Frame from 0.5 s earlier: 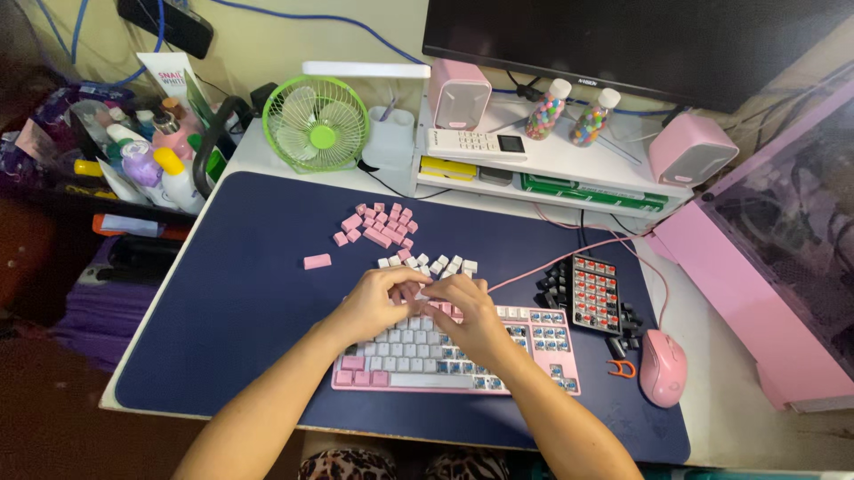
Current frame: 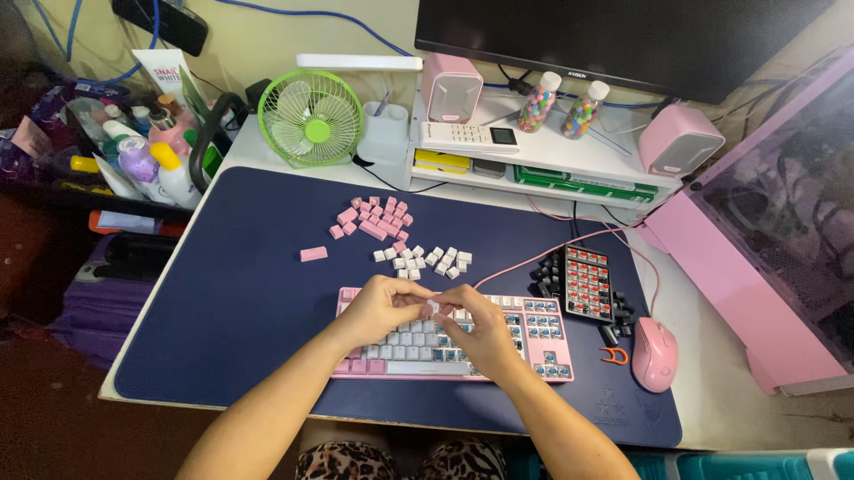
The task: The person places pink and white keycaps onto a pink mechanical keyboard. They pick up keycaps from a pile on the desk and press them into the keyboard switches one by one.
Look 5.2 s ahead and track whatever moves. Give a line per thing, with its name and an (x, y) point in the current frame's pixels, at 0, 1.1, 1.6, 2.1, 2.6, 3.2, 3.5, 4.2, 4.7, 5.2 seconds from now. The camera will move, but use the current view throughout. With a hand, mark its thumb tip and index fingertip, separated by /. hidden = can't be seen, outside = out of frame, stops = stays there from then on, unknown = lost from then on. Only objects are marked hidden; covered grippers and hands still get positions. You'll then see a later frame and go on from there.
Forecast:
white keycap: (434, 308) (448, 351) (441, 354) hidden hidden hidden hidden (437, 354) stops
left hand: (428, 311)/(436, 299) (431, 355)/(435, 350) (423, 358)/(433, 359) (424, 362)/(436, 360) (428, 361)/(435, 362) (421, 361)/(430, 359) (418, 336)/(424, 332) (386, 256)/(381, 243) (377, 261)/(373, 251) (391, 266)/(391, 254)
right hand: (436, 320)/(435, 300) (447, 365)/(449, 348) (443, 365)/(443, 353) (444, 362)/(443, 355) (445, 361)/(444, 357) (443, 360)/(444, 358) (441, 348)/(442, 342) (432, 286)/(433, 281) (436, 290)/(438, 285) (435, 285)/(435, 272)

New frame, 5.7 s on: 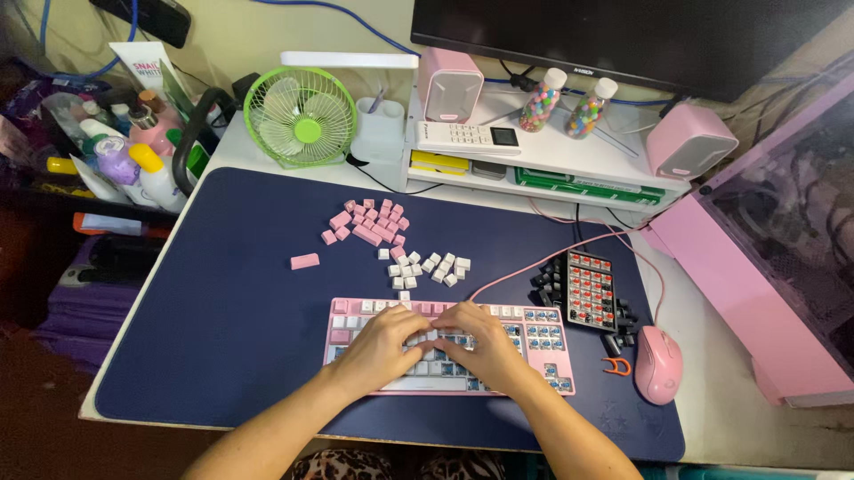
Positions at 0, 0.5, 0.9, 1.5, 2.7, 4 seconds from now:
white keycap: (383, 253) (383, 253) (383, 253) (383, 253) (383, 253) (430, 320)
left hand: (430, 348)/(429, 332) (426, 326)/(433, 322) (421, 339)/(432, 338) (420, 346)/(431, 343) (373, 261)/(384, 250) (424, 334)/(427, 314)
right hand: (436, 347)/(434, 326) (446, 345)/(448, 331) (442, 351)/(442, 340) (444, 351)/(441, 346) (419, 291)/(418, 283) (436, 334)/(435, 314)

